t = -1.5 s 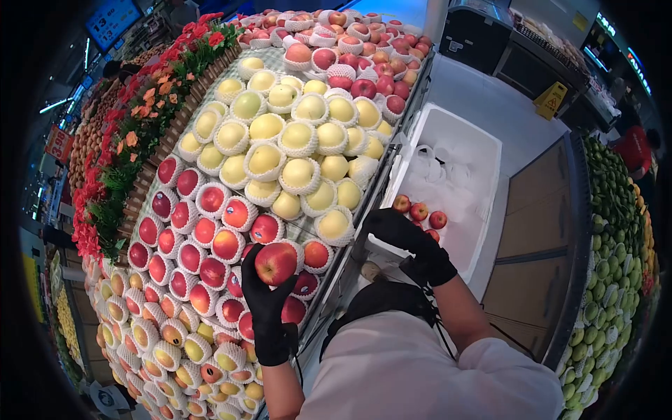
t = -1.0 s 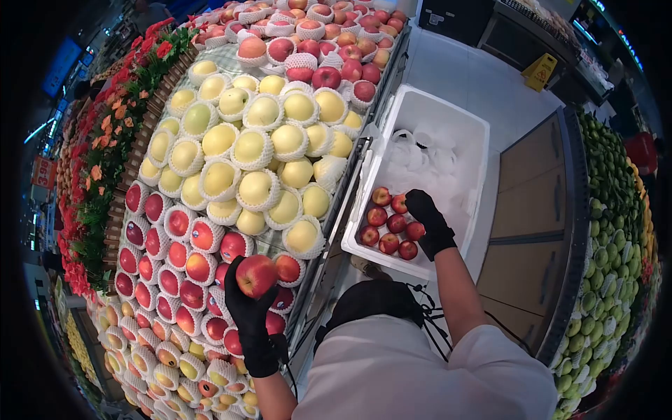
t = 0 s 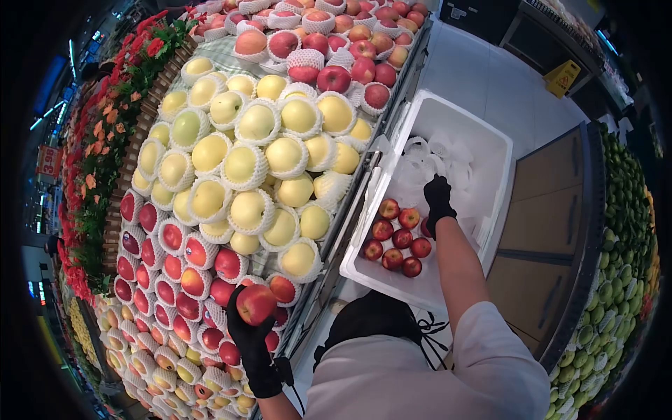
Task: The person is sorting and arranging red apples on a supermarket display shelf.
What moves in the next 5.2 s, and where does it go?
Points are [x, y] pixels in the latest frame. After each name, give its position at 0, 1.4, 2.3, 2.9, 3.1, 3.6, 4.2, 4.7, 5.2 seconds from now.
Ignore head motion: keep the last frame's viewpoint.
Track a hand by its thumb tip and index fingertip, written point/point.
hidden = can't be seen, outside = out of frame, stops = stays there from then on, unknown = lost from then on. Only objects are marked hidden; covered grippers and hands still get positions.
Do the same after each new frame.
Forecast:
red apple: [256, 304] [211, 352] [205, 358] [196, 351] [199, 348] [205, 354] [196, 339] stops
white foam net sleeve: [434, 168] [294, 194] [183, 330] [183, 340] [185, 336] [187, 339] [185, 330] stops
left hand: [274, 319]/[243, 290] [231, 360]/[197, 341] [208, 373]/[192, 344] [192, 360]/[186, 340] [195, 353]/[188, 337] [192, 357]/[186, 343] [192, 353]/[181, 346] [200, 353]/[179, 344] [189, 355]/[177, 334]
right hand: [433, 182]/[434, 179] [312, 202]/[320, 177] [196, 330]/[193, 321] [201, 357]/[187, 324] [206, 364]/[184, 322] [215, 367]/[187, 323] [201, 348]/[186, 306] [200, 342]/[188, 302] [197, 343]/[186, 310]

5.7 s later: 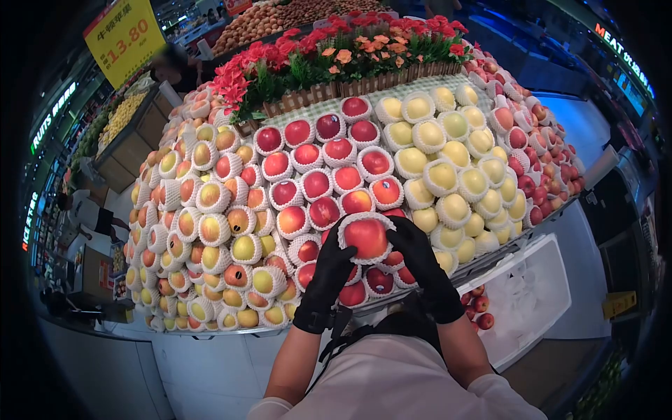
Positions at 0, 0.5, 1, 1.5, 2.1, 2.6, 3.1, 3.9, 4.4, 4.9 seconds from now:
red apple: [365, 238] [361, 247] [363, 238] [388, 227] [379, 239] [365, 237] [340, 247] [344, 253] [359, 232] [373, 220]
white foam net sleeve: [365, 223] [362, 229] [363, 224] [394, 226] [386, 235] [366, 236] [331, 243] [335, 248] [348, 230] [361, 221]
left hand: [355, 247]/[350, 218] [352, 251]/[355, 227] [360, 243]/[344, 218] [344, 242]/[347, 218] [381, 255]/[365, 215] [384, 269]/[347, 212] [350, 281]/[322, 223] [322, 243]/[339, 232] [299, 252]/[312, 244] [271, 272]/[281, 266]
right hand: [388, 232]/[386, 217] [384, 249]/[385, 222] [365, 263]/[379, 222] [387, 244]/[389, 215] [390, 246]/[372, 224] [376, 237]/[369, 220] [355, 287]/[355, 219] [338, 279]/[341, 222] [352, 256]/[357, 210] [365, 241]/[371, 197]

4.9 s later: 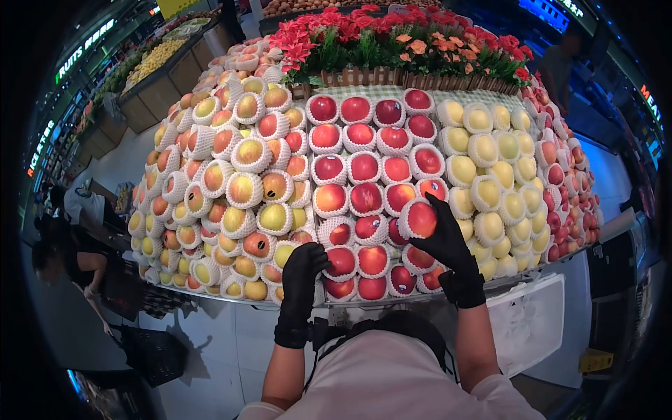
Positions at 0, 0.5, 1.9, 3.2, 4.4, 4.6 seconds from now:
red apple: [421, 219] [354, 236] stops
white foam net sleeve: [412, 218] [345, 235] stops
left hand: [303, 251]/[315, 246] [321, 256]/[321, 243] [316, 249]/[319, 237] [329, 269]/[336, 266] [464, 314]/[462, 314] [471, 317]/[467, 317]
right hand: [412, 239]/[427, 196] [355, 253]/[354, 215] [441, 251]/[439, 258] [445, 316]/[444, 314] [507, 359]/[505, 356] [505, 354]/[503, 350]

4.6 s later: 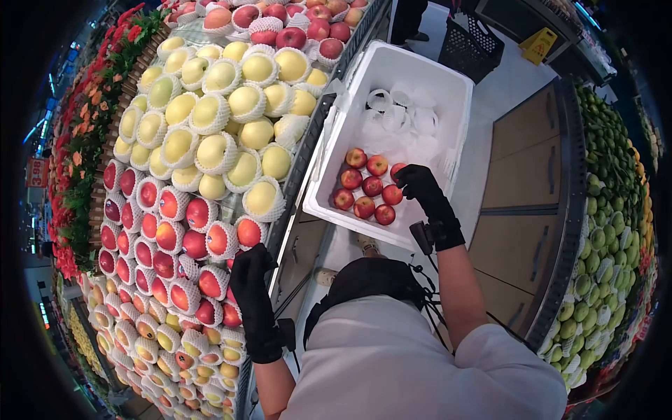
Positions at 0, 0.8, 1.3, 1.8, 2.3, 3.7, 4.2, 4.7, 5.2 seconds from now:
red and yellow apple: [356, 159] [356, 159] [356, 159] [353, 157] [353, 156] [287, 165] [206, 230] [175, 300] [168, 311]
left hand: [257, 255]/[263, 252] [266, 256]/[270, 253] [268, 259]/[272, 257] [270, 253]/[274, 254] [270, 251]/[275, 253] [216, 299]/[220, 288] [202, 314]/[199, 301] [200, 320]/[163, 305] [183, 325]/[157, 307]
right hand: [404, 178]/[398, 177] [367, 172]/[360, 161] [355, 169]/[358, 147] [349, 165]/[357, 150] [348, 165]/[358, 152] [279, 182]/[286, 151] [202, 252]/[199, 212] [178, 322]/[166, 283] [175, 328]/[158, 293]

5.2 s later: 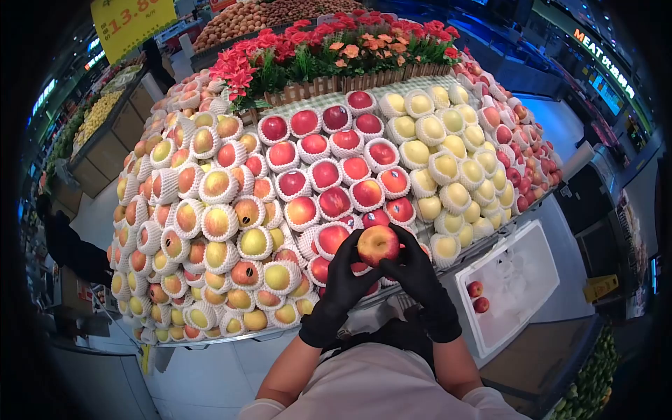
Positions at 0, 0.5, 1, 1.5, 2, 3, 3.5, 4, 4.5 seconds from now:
red and yellow apple: [378, 246] [378, 221] [387, 211] [378, 214] [386, 220] [394, 217] [391, 215] [385, 219] [382, 213]
left hand: [386, 270]/[363, 231] [388, 246]/[359, 208] [391, 237]/[366, 201] [385, 235]/[362, 206] [396, 245]/[365, 204] [394, 243]/[367, 206] [381, 232]/[365, 207] [370, 221]/[370, 209] [374, 223]/[367, 210]
right hand: [380, 264]/[390, 228] [383, 247]/[384, 202] [388, 231]/[393, 190] [396, 226]/[394, 197] [400, 240]/[397, 200] [404, 239]/[404, 194] [403, 235]/[403, 198] [404, 227]/[401, 201] [397, 223]/[398, 200]

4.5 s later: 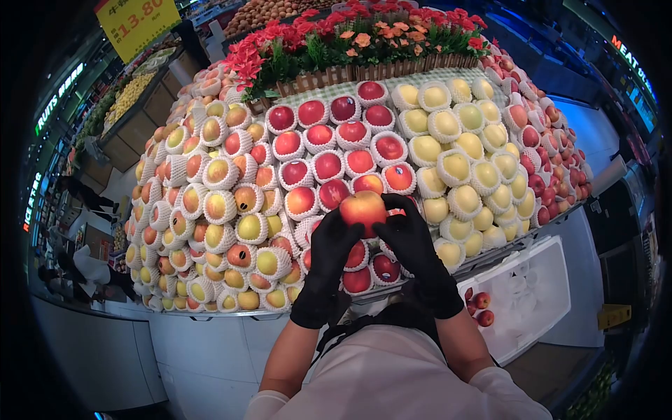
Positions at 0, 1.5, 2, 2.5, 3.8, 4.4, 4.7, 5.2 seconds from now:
red and yellow apple: [363, 213] [347, 213] [350, 214] [353, 209] [366, 213] [365, 205] stops
left hand: [352, 223]/[351, 208] [334, 227]/[330, 206] [334, 221]/[336, 205] [341, 227]/[329, 195] [339, 209]/[349, 208] [337, 204]/[346, 204] [337, 206]/[344, 202] [337, 209]/[339, 199]
right hand: [376, 227]/[383, 202] [373, 220]/[372, 198] [373, 222]/[371, 190] [375, 221]/[373, 186] [389, 210]/[380, 195] [388, 202]/[378, 189] [384, 205]/[374, 187] [389, 202]/[374, 196]

